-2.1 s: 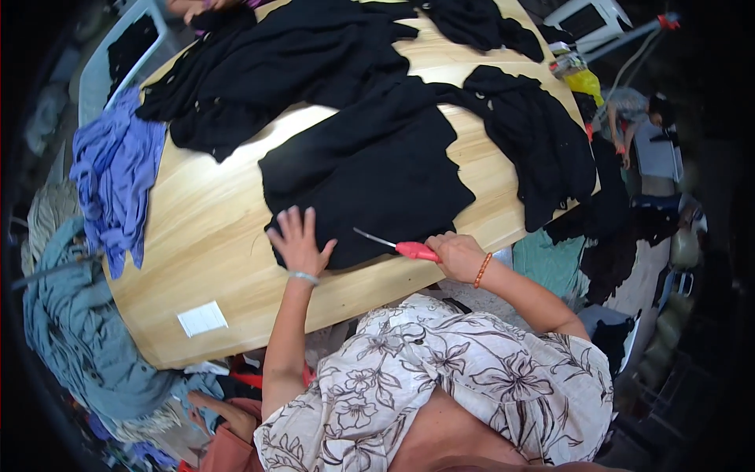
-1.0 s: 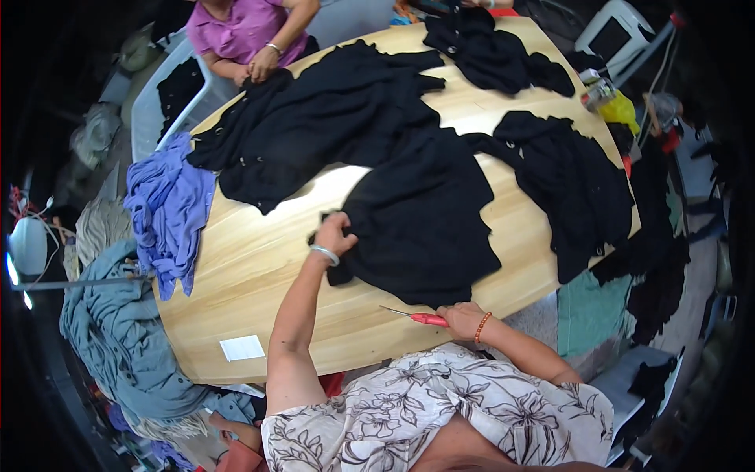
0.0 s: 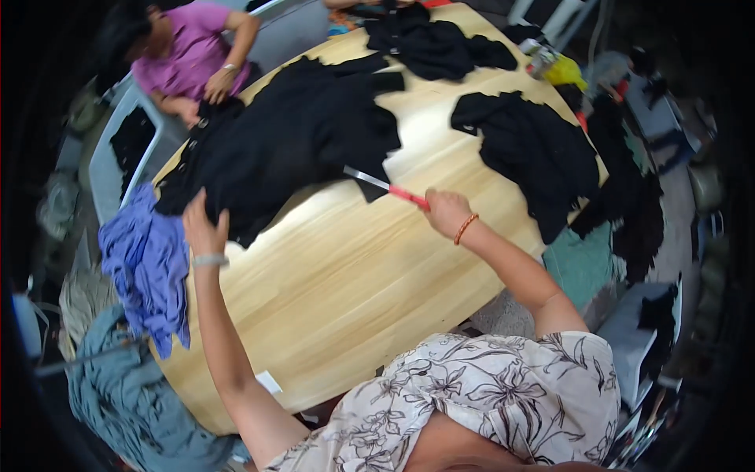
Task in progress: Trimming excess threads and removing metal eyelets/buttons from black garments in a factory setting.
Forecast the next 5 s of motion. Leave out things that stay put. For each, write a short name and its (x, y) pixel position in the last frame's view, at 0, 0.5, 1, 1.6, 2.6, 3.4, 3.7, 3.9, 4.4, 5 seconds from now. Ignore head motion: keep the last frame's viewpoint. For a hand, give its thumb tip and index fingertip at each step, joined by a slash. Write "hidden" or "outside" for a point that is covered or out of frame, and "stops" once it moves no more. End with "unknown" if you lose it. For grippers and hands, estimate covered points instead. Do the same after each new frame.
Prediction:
red air blow gun: (407, 196) (463, 252) (483, 263) (580, 259) (487, 278) (546, 259) (565, 224) (586, 168) (545, 103) (532, 110)
black buttoned cardigan: (533, 147) (533, 147) (533, 147) (533, 147) (497, 120) (506, 143) (497, 166) (492, 185) (458, 205) (451, 196)
pile of black cardigans: (554, 210) (554, 210) (554, 210) (554, 210) hidden (513, 209) (500, 235) (491, 253) (494, 273) (499, 254)
metal thread snips: hidden hidden hidden hidden hidden (545, 104) (545, 104) (545, 104) (545, 104) (544, 125)
left hand: (223, 214)/(204, 189) (348, 331)/(385, 283) outside (554, 204)/(573, 166) (501, 130)/(513, 111) (509, 171)/(523, 152) (490, 200)/(507, 179) (472, 222)/(489, 196) (433, 250)/(405, 244) (432, 257)/(403, 244)
right hand: (426, 203)/(432, 201) (472, 266)/(476, 267) (490, 273)/(491, 273) (569, 257)/(563, 256) (485, 287)/(488, 282) (540, 258)/(535, 255) (560, 222)/(552, 223) (580, 170)/(576, 178) (540, 111)/(542, 116) (534, 120)/(536, 117)

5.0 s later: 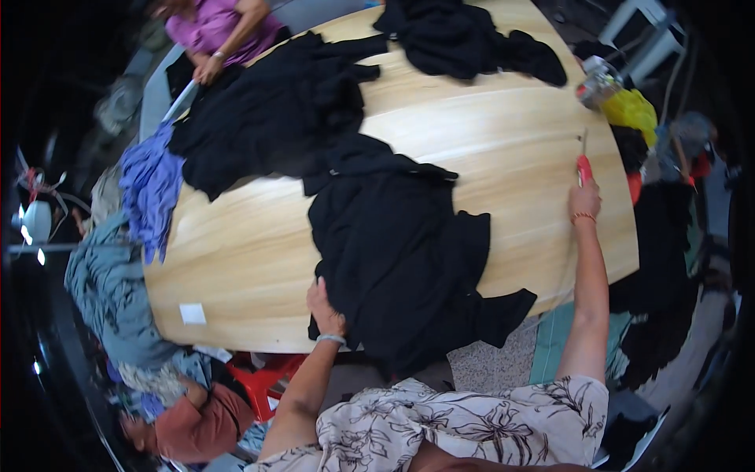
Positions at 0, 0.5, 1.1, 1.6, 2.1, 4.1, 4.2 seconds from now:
red air blow gun: (584, 170) (574, 210) (571, 239) (483, 201) (477, 192) (351, 385) (347, 386)
black buttoned cardigan: (395, 250) (418, 235) (450, 212) stops
pile of black cardigans: (425, 336) (448, 326) (407, 309) stops
metal thread snips: (573, 205) (559, 229) (536, 256) (464, 224) hidden (304, 408) (300, 411)
red plastic stool: (390, 417) (390, 417) (390, 417) (390, 417) (350, 403) hidden hidden
left hand: (343, 304)/(319, 278) (372, 286)/(343, 259) (366, 389)/(362, 372) (369, 382)/(373, 383) (380, 411)/(375, 409) (326, 375)/(333, 370) (331, 383)/(340, 380)
right hand: (579, 185)/(586, 182) (563, 223)/(563, 227) (546, 252)/(550, 244) (471, 222)/(477, 212) (476, 217)/(478, 208) (356, 399)/(354, 392) (350, 399)/(349, 392)

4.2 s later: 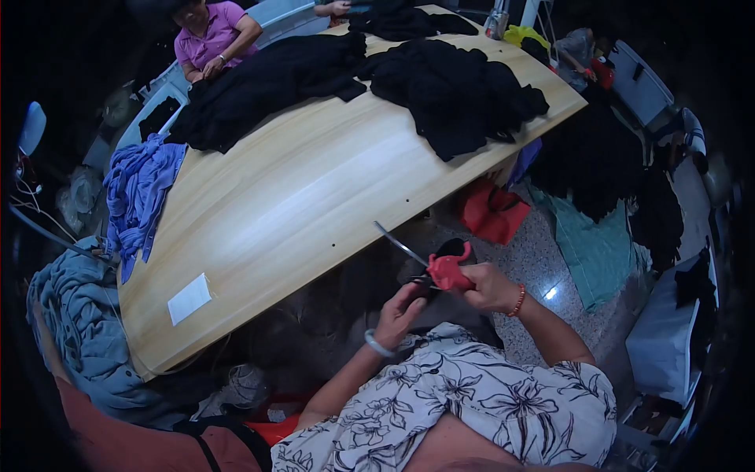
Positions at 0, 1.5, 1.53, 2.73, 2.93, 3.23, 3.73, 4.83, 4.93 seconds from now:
red air blow gun: (447, 270) (480, 293) (480, 290) (518, 259) (526, 251) (518, 240) (531, 220) (484, 210) (474, 238)
metal thread snips: (421, 281) (463, 329) (462, 328) (439, 388) (441, 386) (439, 387) (440, 402) (424, 399) (432, 397)
left hand: (421, 297)/(429, 290) (475, 329)/(482, 317) (476, 327)/(483, 316) (438, 411)/(475, 387) (447, 405)/(476, 389) (449, 407)/(477, 393) (450, 421)/(478, 403) (425, 421)/(456, 402) (431, 419)/(459, 402)
right hand: (460, 291)/(453, 283) (452, 278)/(482, 266) (454, 277)/(486, 264) (493, 259)/(511, 231) (503, 256)/(516, 228) (500, 252)/(507, 227) (511, 237)/(519, 214) (481, 240)/(481, 210) (475, 253)/(480, 225)

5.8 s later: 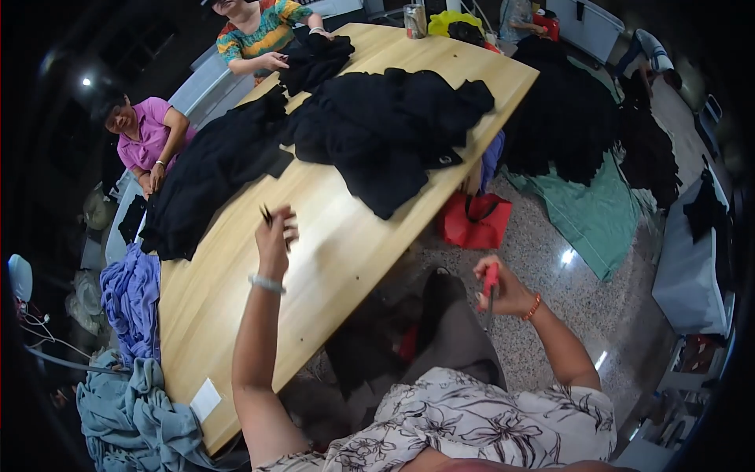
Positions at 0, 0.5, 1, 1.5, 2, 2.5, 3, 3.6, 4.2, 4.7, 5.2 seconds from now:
red air blow gun: (491, 281) (508, 245) (507, 247) (487, 277) (546, 266) (523, 256) hidden hidden hidden hidden hidden
black buttoned cardigan: (383, 124) (396, 128) (411, 118) stops
black garment with white label: (314, 59) (314, 59) (314, 59) (314, 59) (314, 59) (339, 214) (341, 193) (288, 252) (310, 246) (291, 279) (263, 295)
metal thread snips: (269, 218) hidden hidden hidden hidden hidden hidden hidden hidden hidden (253, 270)
left hand: (279, 212)/(287, 208) (324, 115)/(326, 107) (347, 147)/(353, 135) (412, 388)/(428, 385) (356, 339)/(372, 330) (309, 233)/(326, 208) (312, 277)/(321, 246) (304, 339)/(299, 310) (309, 283)/(317, 258) (245, 283)/(242, 266) (260, 262)/(265, 243)
right hand: (480, 299)/(479, 273) (491, 264)/(497, 240) (491, 265)/(496, 240) (489, 285)/(485, 263) (531, 274)/(543, 261) (518, 265)/(523, 261) (444, 249)/(433, 247) (397, 271)/(390, 271) (462, 262)/(460, 253) (346, 302)/(335, 293) (312, 293)/(296, 254)

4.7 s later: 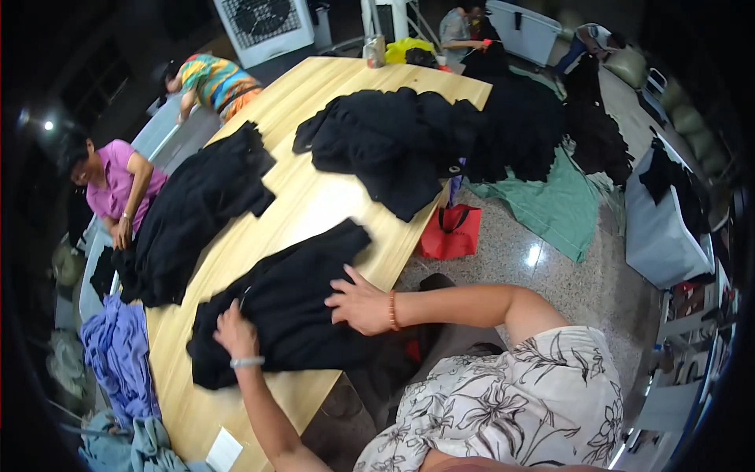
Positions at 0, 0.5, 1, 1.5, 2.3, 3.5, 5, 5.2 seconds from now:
black buttoned cardigan: (377, 132) (377, 132) (377, 132) (348, 92) (321, 260) (327, 211) (335, 290) (332, 292)
black garment with white label: (289, 307) (216, 374) stops
metal thread snips: hidden (256, 300) (474, 176) (479, 161) (395, 201) hidden (396, 206) (381, 218)
left hand: (240, 318)/(234, 301) (263, 290)/(264, 271) (427, 172)/(435, 134) (296, 59)/(290, 42) (325, 307)/(278, 281) (196, 210)/(183, 199) (274, 388)/(263, 365) (277, 390)/(261, 372)
right hand: (351, 320)/(338, 313) (322, 314)/(300, 276) (461, 180)/(464, 184) (477, 154)/(467, 154) (388, 201)/(389, 196) (424, 73)/(434, 74) (394, 207)/(378, 201) (381, 218)/(363, 209)

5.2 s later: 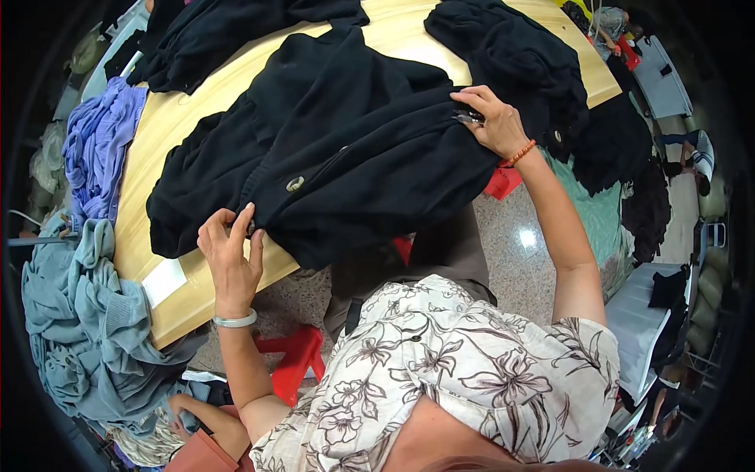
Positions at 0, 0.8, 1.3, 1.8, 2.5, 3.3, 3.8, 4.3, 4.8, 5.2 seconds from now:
black buttoned cardigan: (360, 153) (357, 164) (361, 153) (371, 157) (363, 165) (357, 175) stops
metal thread snips: (468, 117) (523, 140) (488, 186) (473, 204) (357, 215) (353, 245) stops
left hand: (255, 234)/(249, 207) (285, 255)/(278, 248) (347, 218)/(344, 198) (336, 226)/(340, 218) (332, 244)/(330, 239) (339, 252)/(336, 249) (338, 256)/(336, 251) (342, 257)/(340, 252) (334, 257)/(334, 251) (349, 263)/(343, 262)
right hand: (468, 117)/(458, 97) (516, 141)/(519, 125) (475, 183)/(479, 169) (462, 206)/(463, 186) (365, 226)/(374, 208) (367, 257)/(375, 240) (367, 258)/(378, 243) (368, 256)/(381, 243) (368, 260)/(382, 245) (369, 264)/(381, 251)

